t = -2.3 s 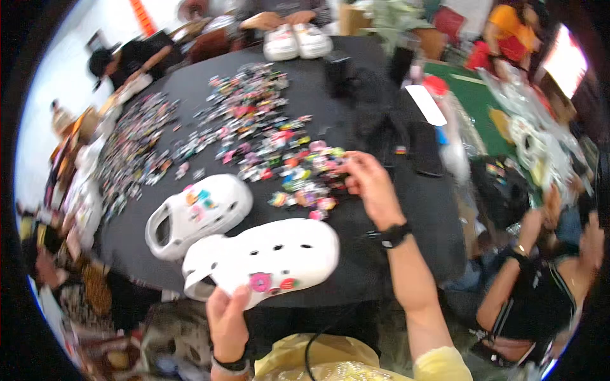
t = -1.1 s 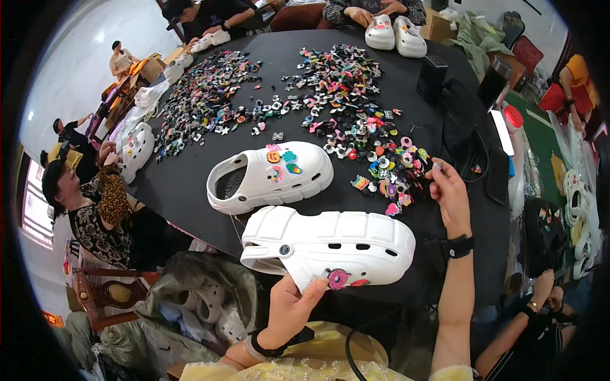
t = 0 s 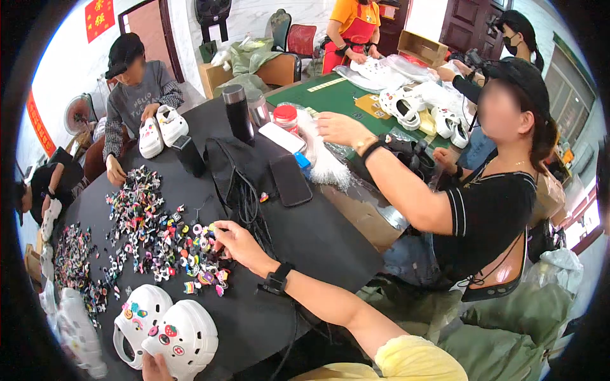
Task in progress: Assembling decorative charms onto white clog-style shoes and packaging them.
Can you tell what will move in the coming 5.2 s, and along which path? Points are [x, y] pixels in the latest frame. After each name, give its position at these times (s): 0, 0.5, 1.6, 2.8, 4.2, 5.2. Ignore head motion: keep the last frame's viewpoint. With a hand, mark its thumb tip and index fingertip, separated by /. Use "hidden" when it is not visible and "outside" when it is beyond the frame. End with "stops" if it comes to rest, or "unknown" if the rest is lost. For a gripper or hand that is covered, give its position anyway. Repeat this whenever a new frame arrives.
white clog with donut and strawberry charms: [181, 343] [183, 344] [197, 306] [194, 348] [191, 351] [190, 345]
left hand: [160, 355]/[151, 349] [158, 364]/[135, 353] [197, 335]/[183, 331] [200, 367]/[193, 365] [206, 354]/[203, 357] [200, 355]/[188, 349]
right hand: [216, 231]/[213, 225] [216, 235]/[212, 236] [209, 279]/[207, 268] [219, 250]/[215, 237] [206, 350]/[197, 354] [208, 359]/[199, 353]

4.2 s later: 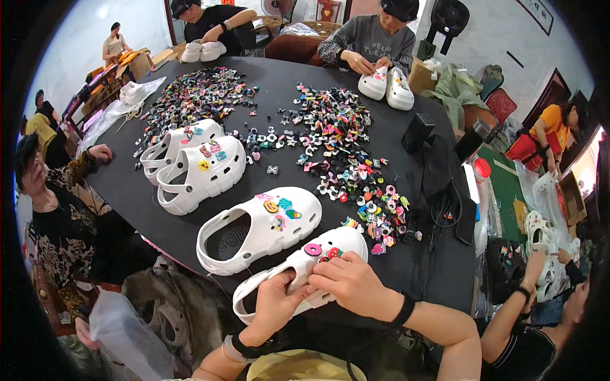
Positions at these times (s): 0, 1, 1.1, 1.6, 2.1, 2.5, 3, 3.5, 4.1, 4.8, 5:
white clog with donut and strawberry charms: [303, 274] [306, 268] [307, 269] [315, 268] [315, 263] [311, 265] [312, 264] [311, 264] [297, 260] [319, 242] [316, 241]
left hand: [314, 287]/[299, 285] [298, 280]/[290, 266] [296, 274]/[290, 262] [295, 270]/[281, 279] [291, 270]/[285, 279] [298, 270]/[277, 282] [301, 270]/[277, 278] [298, 270]/[282, 278] [282, 266]/[276, 267] [286, 263]/[274, 253] [281, 263]/[270, 249]
right hand: [326, 286]/[317, 284] [316, 293]/[314, 283] [313, 293]/[312, 283] [310, 273]/[312, 270] [298, 278]/[301, 275] [310, 278]/[312, 274] [304, 273]/[303, 266] [311, 286]/[310, 271] [294, 286]/[298, 273] [279, 266]/[282, 261] [286, 267]/[285, 260]

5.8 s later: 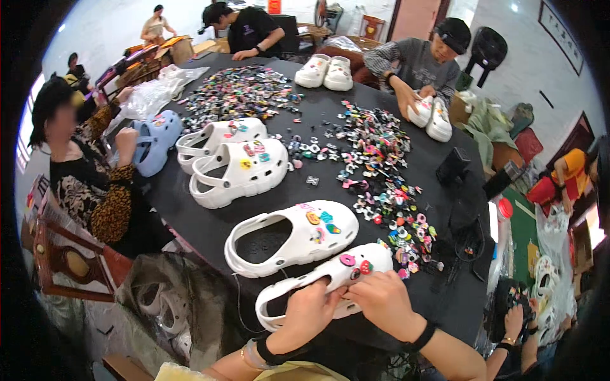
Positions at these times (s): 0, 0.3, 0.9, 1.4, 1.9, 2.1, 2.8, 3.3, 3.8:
left hand: [342, 291]/[331, 285] [342, 292]/[332, 289] [345, 298]/[337, 291] [351, 294]/[351, 284] [338, 287]/[331, 281] [339, 293]/[335, 283] [330, 289]/[321, 283] [334, 291]/[328, 286] [327, 305]/[328, 283]
right hand: [351, 296]/[356, 295] [354, 289]/[353, 286] [351, 296]/[326, 279] [355, 284]/[329, 266] [358, 305]/[368, 291] [356, 302]/[361, 290] [339, 301]/[347, 296] [359, 304]/[365, 285] [348, 305]/[349, 291]

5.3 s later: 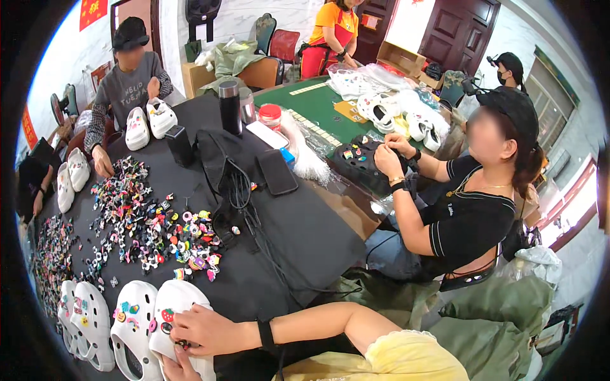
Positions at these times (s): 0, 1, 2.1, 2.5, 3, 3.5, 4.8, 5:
small black and red charm: [182, 342] [183, 343] [182, 342] [184, 341] [183, 341] [183, 341] [196, 341] [199, 340]
left hand: [180, 346]/[177, 342] [180, 346]/[178, 345] [180, 346]/[184, 360] [181, 346]/[177, 345] [182, 345]/[177, 344] [182, 345]/[175, 340] [196, 345]/[182, 338] [196, 344]/[184, 341]
right hand: [190, 350]/[181, 338] [193, 350]/[180, 336] [191, 349]/[181, 337] [192, 349]/[181, 336] [193, 348]/[180, 336] [193, 348]/[179, 335] [205, 346]/[188, 333] [206, 346]/[190, 332]

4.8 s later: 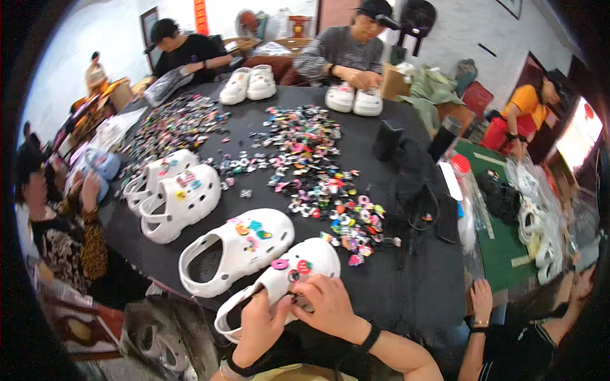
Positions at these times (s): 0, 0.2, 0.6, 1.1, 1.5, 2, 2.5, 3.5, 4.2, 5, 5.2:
small black and red charm: [293, 298] [294, 298] [297, 295] [297, 296] [296, 295] [296, 296] [284, 295] [286, 297] [287, 295] [285, 297] [288, 311]
left hand: [289, 300]/[279, 285] [290, 300]/[278, 289] [295, 298]/[280, 296] [293, 300]/[280, 292] [294, 300]/[279, 296] [295, 300]/[280, 294] [284, 296]/[269, 288] [280, 299]/[268, 286] [278, 299]/[270, 282] [278, 299]/[270, 287] [278, 308]/[274, 293]
right hand: [293, 306]/[295, 287] [293, 306]/[295, 288] [299, 304]/[299, 287] [299, 306]/[299, 288] [298, 307]/[296, 288] [301, 306]/[300, 289] [284, 306]/[286, 289] [289, 305]/[289, 289] [289, 305]/[291, 290] [288, 304]/[288, 289] [294, 316]/[291, 302]

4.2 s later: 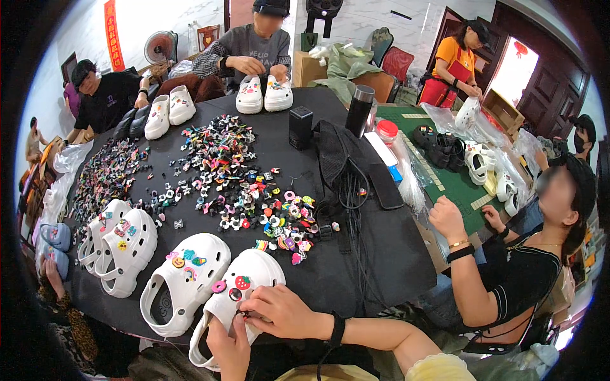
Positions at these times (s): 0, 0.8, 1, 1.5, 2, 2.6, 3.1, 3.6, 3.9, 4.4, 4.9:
white clog with donut and strawberry charms: [236, 303] [236, 304] [245, 307] [293, 306] [291, 308] [309, 313] [308, 313] [316, 301] [316, 299] [406, 252] [449, 189]
white clog with pumpkin and teal charms: [185, 281] [185, 281] [185, 281] [185, 281] [199, 289] [245, 307] [247, 321] [263, 320] [266, 323] [366, 282] [426, 196]
small black and red charm: [244, 313] [242, 316] [249, 329] [302, 314] [300, 314] [315, 316] [320, 326] hidden hidden hidden hidden
left hand: [238, 319]/[226, 305] [238, 319]/[227, 310] [239, 328]/[232, 314] [276, 343]/[267, 330] [208, 318]/[194, 321] [270, 344]/[262, 341] [294, 367]/[280, 353] [309, 363]/[300, 348] [320, 374]/[310, 356] [225, 344]/[222, 333] [214, 308]/[209, 303]
right hand: [251, 322]/[245, 307] [249, 322]/[241, 307] [257, 332]/[247, 320] [303, 327]/[302, 305] [294, 330]/[297, 302] [285, 354]/[277, 341] [292, 359]/[310, 353] [290, 338]/[319, 336] [307, 334]/[328, 338] [394, 291]/[392, 302] [450, 196]/[444, 203]

